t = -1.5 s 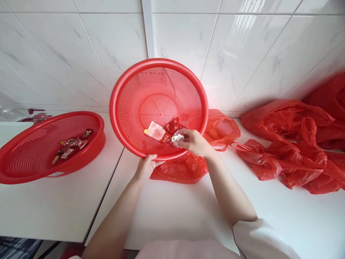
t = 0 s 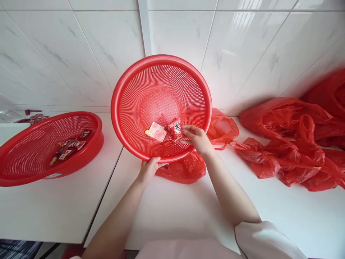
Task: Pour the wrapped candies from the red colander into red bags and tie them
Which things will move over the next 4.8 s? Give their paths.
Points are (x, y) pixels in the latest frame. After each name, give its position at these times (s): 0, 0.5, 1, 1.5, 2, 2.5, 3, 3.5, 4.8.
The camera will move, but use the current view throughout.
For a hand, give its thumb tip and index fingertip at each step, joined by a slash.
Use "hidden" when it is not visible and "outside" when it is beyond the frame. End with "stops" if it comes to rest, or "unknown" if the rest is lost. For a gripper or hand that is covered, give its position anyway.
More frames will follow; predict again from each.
red plastic colander: (161, 109) (164, 110) (163, 110) (156, 108) (133, 103) (169, 109) (157, 107) (135, 103) (163, 106)
red candy packet with black lettering: (176, 129) (181, 128) (185, 128) (184, 131) (178, 164) stops
small red candy: (168, 143) (168, 143) (168, 143) (168, 143) (168, 143) (174, 144) (175, 152) (177, 150) hidden
pale pink packet with yellow corner: (156, 132) (156, 132) (156, 132) (156, 132) (156, 132) (156, 132) (156, 132) (156, 132) (166, 157)
left hand: (161, 156)/(161, 146) (162, 157)/(163, 148) (162, 157)/(161, 146) (158, 155)/(158, 145) (150, 150)/(146, 140) (165, 159)/(164, 148) (160, 155)/(160, 144) (151, 151)/(149, 143) (156, 156)/(160, 148)
right hand: (183, 131)/(181, 129) (185, 130)/(184, 122) (184, 129)/(183, 124) (184, 132)/(183, 126) (184, 150)/(187, 152) (175, 142)/(173, 140) (176, 157)/(167, 153) (179, 154)/(173, 149) (169, 160)/(165, 156)

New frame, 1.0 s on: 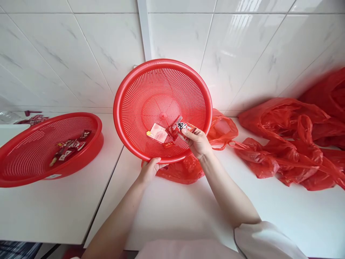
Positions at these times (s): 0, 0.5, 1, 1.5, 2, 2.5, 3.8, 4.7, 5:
red plastic colander: (162, 111) (156, 109) (133, 104) (169, 110) (156, 108) (135, 104) (162, 107) (137, 102) (138, 103)
red candy packet with black lettering: (184, 128) (183, 131) (178, 164) stops
small red candy: (168, 145) (168, 145) (168, 145) (173, 144) (174, 153) (176, 150) hidden hidden hidden
pale pink packet with yellow corner: (158, 133) (158, 133) (158, 133) (158, 133) (158, 133) (158, 133) (165, 158) (177, 130) (176, 133)
left hand: (161, 157)/(161, 147) (158, 155)/(158, 145) (149, 151)/(146, 141) (165, 160)/(164, 149) (160, 155)/(159, 144) (150, 151)/(149, 143) (156, 156)/(159, 149) (147, 151)/(144, 140) (148, 152)/(145, 140)
right hand: (183, 130)/(182, 125) (183, 132)/(183, 126) (184, 151)/(186, 152) (174, 142)/(172, 141) (175, 157)/(167, 153) (178, 154)/(173, 149) (169, 160)/(164, 156) (176, 142)/(173, 137) (176, 143)/(173, 139)

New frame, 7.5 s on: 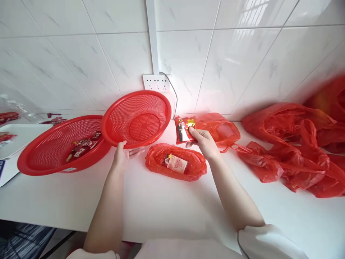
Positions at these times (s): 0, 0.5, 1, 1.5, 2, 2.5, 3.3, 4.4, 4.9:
red plastic colander: (137, 119) (139, 126) (139, 126) (139, 126) (139, 126) (139, 126) (139, 126) (139, 126) (130, 110)
red packet with cartoon couple: (185, 130) (189, 130) (179, 134) (175, 131) (175, 142) (172, 143) (167, 131) (170, 162) (170, 162)
left hand: (129, 142)/(138, 142) (127, 138)/(128, 140) (174, 145)/(174, 148) (173, 142)/(174, 145) (178, 151)/(177, 156) (171, 143)/(173, 148) (170, 142)/(170, 140) (98, 138)/(97, 141) (107, 146)/(107, 142)
right hand: (191, 127)/(188, 139) (186, 137)/(185, 137) (177, 141)/(174, 140) (179, 139)/(180, 147) (177, 137)/(176, 146) (175, 141)/(173, 148) (174, 142)/(173, 144) (164, 141)/(161, 133) (161, 131)/(166, 125)

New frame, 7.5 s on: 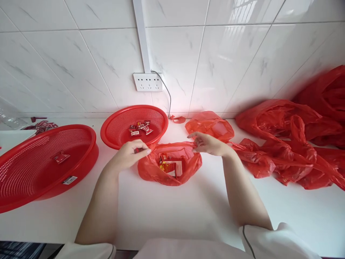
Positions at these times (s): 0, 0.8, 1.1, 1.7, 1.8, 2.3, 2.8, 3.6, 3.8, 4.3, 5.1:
red plastic bag: (170, 165) (170, 161) (168, 156) (166, 162) (166, 174) (165, 167) (161, 172) (170, 162) (170, 166) (173, 155) (172, 158)
left hand: (150, 151)/(148, 156) (153, 148)/(155, 135) (137, 139)/(138, 124) (167, 147)/(167, 134) (180, 154)/(180, 152) (164, 141)/(171, 151) (168, 144)/(173, 160) (170, 146)/(173, 151) (168, 145)/(177, 140) (164, 140)/(159, 142) (163, 143)/(158, 148)
right hand: (194, 150)/(189, 139) (202, 149)/(195, 128) (210, 134)/(210, 116) (186, 136)/(173, 134) (170, 152)/(158, 148) (185, 144)/(180, 139) (177, 151)/(168, 149) (175, 137)/(159, 138) (174, 137)/(163, 138) (182, 133)/(183, 134) (181, 142)/(178, 139)

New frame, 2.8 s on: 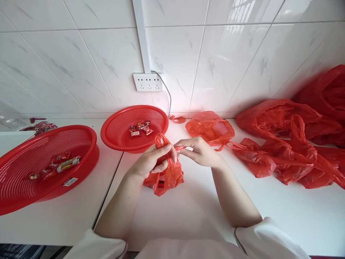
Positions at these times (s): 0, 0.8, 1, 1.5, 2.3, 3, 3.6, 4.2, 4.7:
red plastic bag: (165, 173) (173, 162) (173, 167) (176, 155) (175, 158) (183, 154) (187, 159) (273, 184) (295, 190)
left hand: (171, 144)/(175, 160) (172, 146)/(175, 151) (170, 145)/(179, 140) (166, 141)/(160, 142) (165, 144)/(160, 148) (135, 129)/(136, 149) (155, 139)/(155, 138) (158, 138)/(157, 140) (159, 137)/(157, 140)
right hand: (179, 151)/(170, 150) (178, 137)/(161, 138) (176, 138)/(165, 138) (184, 133)/(184, 134) (183, 142)/(180, 139) (229, 117)/(219, 136) (181, 155)/(187, 138) (294, 177)/(283, 173) (247, 153)/(243, 154)

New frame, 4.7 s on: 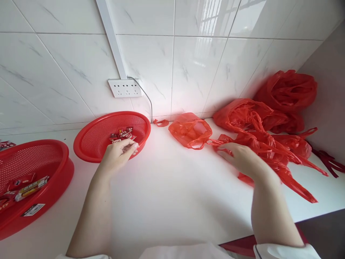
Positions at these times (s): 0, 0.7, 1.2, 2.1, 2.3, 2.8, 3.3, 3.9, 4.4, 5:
red plastic colander: (112, 137) (112, 137) (112, 137) (112, 137) (112, 137) (112, 139) (123, 133) (150, 130) (131, 127) (129, 127)
red plastic bag: (190, 130) (173, 144) (169, 171) (159, 179) (159, 179) (155, 181) (152, 182) stops
small square red and white candy: (114, 144) (114, 144) (114, 144) (114, 144) (114, 144) (114, 144) (114, 144) (135, 153) (151, 160) (157, 152)
left hand: (138, 145)/(137, 149) (167, 175)/(166, 182) (153, 178)/(152, 174) (137, 193)/(150, 172) (140, 192)/(151, 176) (118, 151)/(134, 152) (130, 166)/(131, 165) (144, 173)/(147, 165) (135, 169)/(138, 160) (133, 168)/(136, 158)
right hand: (221, 150)/(218, 151) (171, 177)/(171, 175) (189, 173)/(194, 179) (181, 181)/(173, 172) (180, 181)/(169, 168) (162, 173)/(152, 166) (171, 162)/(164, 159) (148, 173)/(145, 158) (152, 162)/(147, 159) (155, 153)/(155, 147)

